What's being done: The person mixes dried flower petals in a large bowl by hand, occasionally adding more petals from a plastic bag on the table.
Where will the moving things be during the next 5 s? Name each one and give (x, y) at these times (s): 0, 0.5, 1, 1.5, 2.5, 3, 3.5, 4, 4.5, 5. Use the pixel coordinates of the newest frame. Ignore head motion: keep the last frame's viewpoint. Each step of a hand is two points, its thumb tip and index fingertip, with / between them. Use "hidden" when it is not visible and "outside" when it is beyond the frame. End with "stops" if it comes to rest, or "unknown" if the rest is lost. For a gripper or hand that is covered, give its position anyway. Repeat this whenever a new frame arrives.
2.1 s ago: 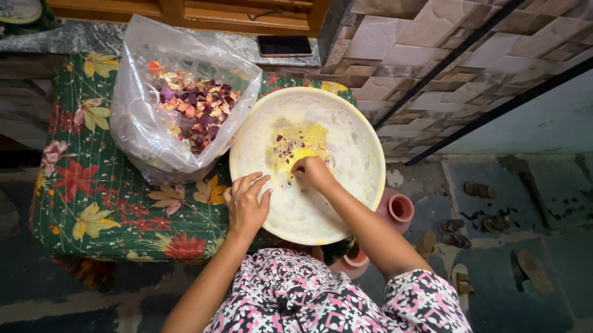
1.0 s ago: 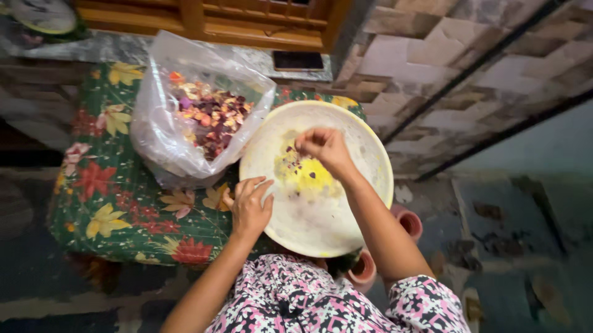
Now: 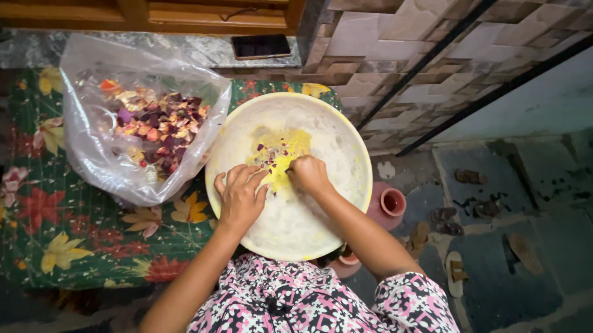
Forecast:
left hand: (266, 187)/(265, 173) (260, 185)/(259, 170) (236, 194)/(233, 180) (269, 183)/(268, 168) (258, 189)/(255, 177) (248, 195)/(245, 183) (251, 193)/(247, 180) (252, 193)/(249, 179) (250, 193)/(246, 181) (254, 193)/(251, 180)
right hand: (290, 173)/(294, 172) (274, 126)/(276, 122) (267, 108)/(266, 102) (310, 157)/(303, 154) (300, 159)/(301, 157) (218, 108)/(197, 96) (290, 146)/(287, 143) (279, 146)/(270, 139) (276, 152)/(265, 144) (295, 148)/(283, 146)

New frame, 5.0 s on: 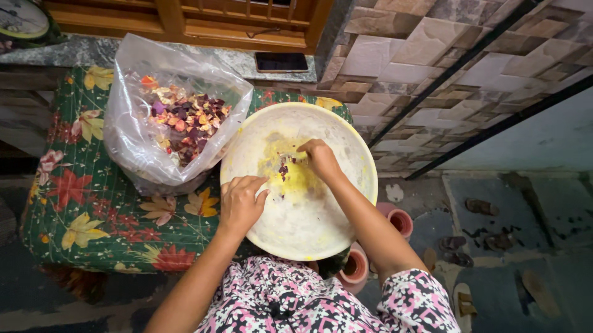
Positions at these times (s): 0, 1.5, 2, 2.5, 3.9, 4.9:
left hand: (267, 193)/(265, 180) (263, 185)/(261, 173) (257, 184)/(254, 172) (276, 170)/(279, 169) (285, 165)/(284, 164) (241, 164)/(250, 149)
right hand: (309, 157)/(298, 154) (294, 131)/(291, 126) (233, 92)/(234, 86) (359, 167)/(359, 163) (344, 183)/(343, 179) (307, 176)/(304, 170)

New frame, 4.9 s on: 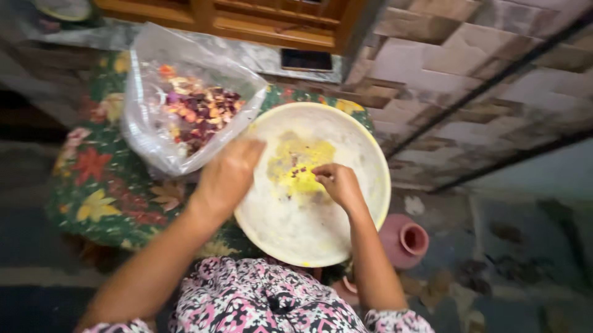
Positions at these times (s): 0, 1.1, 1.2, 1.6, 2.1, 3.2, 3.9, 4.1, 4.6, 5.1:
left hand: (247, 161)/(258, 146) (270, 183)/(271, 170) (269, 182)/(270, 169) (271, 181)/(272, 168) (275, 186)/(276, 172) (290, 193)/(286, 183) (287, 188)/(284, 180) (293, 192)/(290, 182) (294, 193)/(293, 179) (280, 197)/(279, 188)
right hand: (319, 179)/(317, 172) (311, 178)/(309, 171) (315, 175)/(314, 163) (263, 103)/(263, 91) (319, 129)/(316, 125) (317, 165)/(310, 149) (321, 179)/(316, 173) (350, 178)/(340, 160) (335, 176)/(335, 164) (305, 190)/(300, 182)

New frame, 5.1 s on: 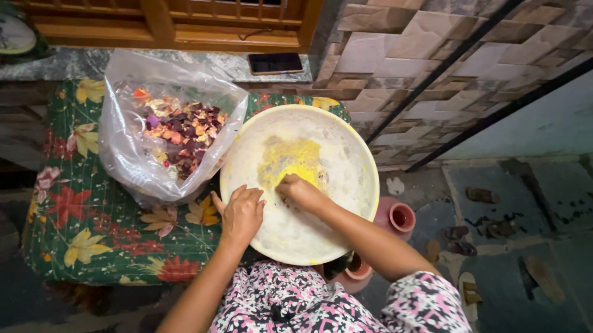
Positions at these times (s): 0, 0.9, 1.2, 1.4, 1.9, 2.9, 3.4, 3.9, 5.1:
clear plastic bag of dried petals: (170, 130) (170, 130) (170, 130) (170, 130) (170, 130) (170, 130) (170, 130) (170, 130) (156, 117)
left hand: (263, 203)/(261, 194) (267, 209)/(266, 199) (267, 210)/(266, 202) (267, 212)/(265, 202) (267, 212)/(265, 203) (243, 215)/(240, 203) (284, 215)/(285, 203) (277, 213)/(278, 201) (36, 94)/(35, 84)
right hand: (285, 191)/(279, 185) (291, 203)/(283, 200) (298, 203)/(285, 195) (298, 221)/(283, 208) (291, 216)/(292, 214) (260, 119)/(260, 119) (296, 208)/(301, 205) (292, 150)/(293, 151) (215, 47)/(212, 58)

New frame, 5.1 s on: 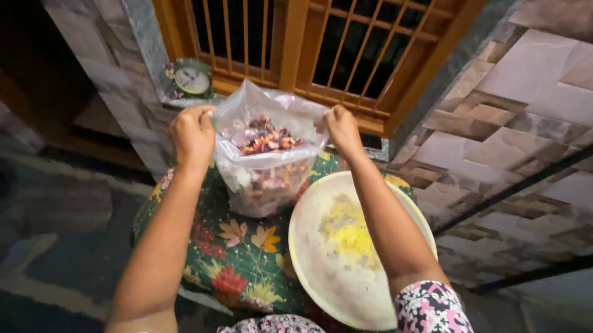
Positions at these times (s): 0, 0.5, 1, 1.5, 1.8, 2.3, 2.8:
clear plastic bag of dried petals: (266, 153) (261, 162) (270, 161) (272, 169) (275, 175) (288, 164) (288, 164)
left hand: (211, 117)/(213, 111) (216, 135)/(211, 130) (243, 128)/(246, 115) (272, 133)/(271, 130) (289, 162)/(288, 148) (297, 240)/(301, 213) (339, 237)/(380, 254)
right hand: (325, 118)/(319, 124) (320, 125)/(323, 112) (312, 122)/(316, 119) (311, 178)/(309, 139) (296, 177)/(299, 150) (369, 216)/(374, 215) (349, 267)/(369, 233)

